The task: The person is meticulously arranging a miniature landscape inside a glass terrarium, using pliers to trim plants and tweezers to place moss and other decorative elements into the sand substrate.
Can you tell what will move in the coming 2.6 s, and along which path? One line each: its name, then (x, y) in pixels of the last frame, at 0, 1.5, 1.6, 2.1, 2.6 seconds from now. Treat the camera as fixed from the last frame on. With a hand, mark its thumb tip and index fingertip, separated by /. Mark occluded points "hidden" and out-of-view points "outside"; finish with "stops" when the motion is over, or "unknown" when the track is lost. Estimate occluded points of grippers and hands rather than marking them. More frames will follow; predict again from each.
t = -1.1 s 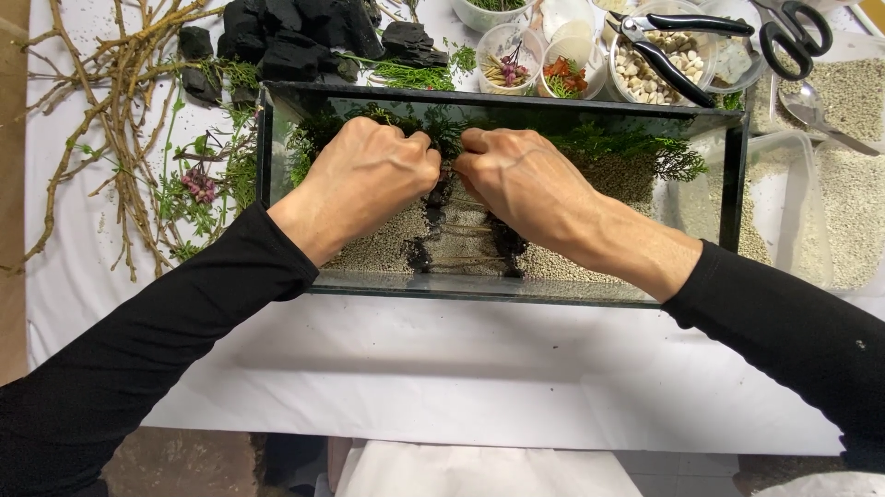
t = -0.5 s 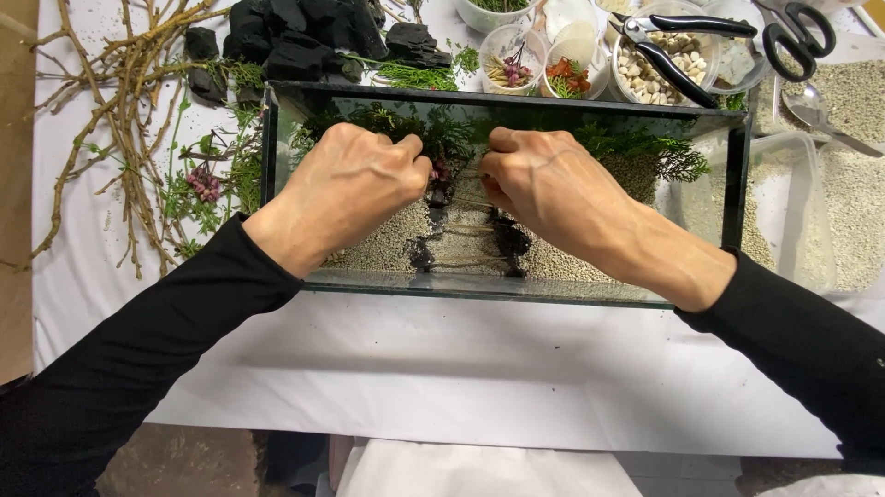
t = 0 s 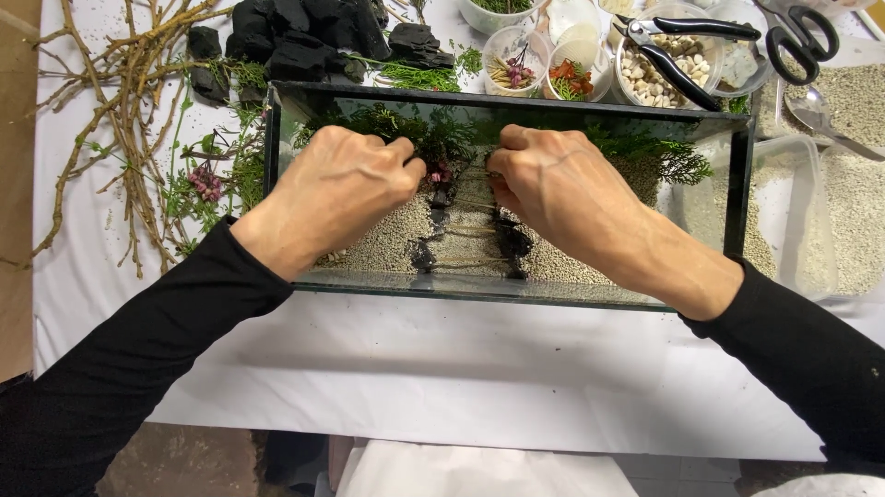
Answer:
metal tweezers: (477, 171) (536, 221) (540, 228) (688, 215) (576, 223)
left hand: (383, 171)/(398, 177) (368, 154)/(343, 161) (370, 159)/(342, 163) (362, 143)/(333, 148) (382, 151)/(356, 154)
right hand: (502, 184)/(513, 187) (565, 229)/(545, 208) (568, 238)/(544, 214) (686, 227)/(694, 203) (616, 240)/(581, 209)

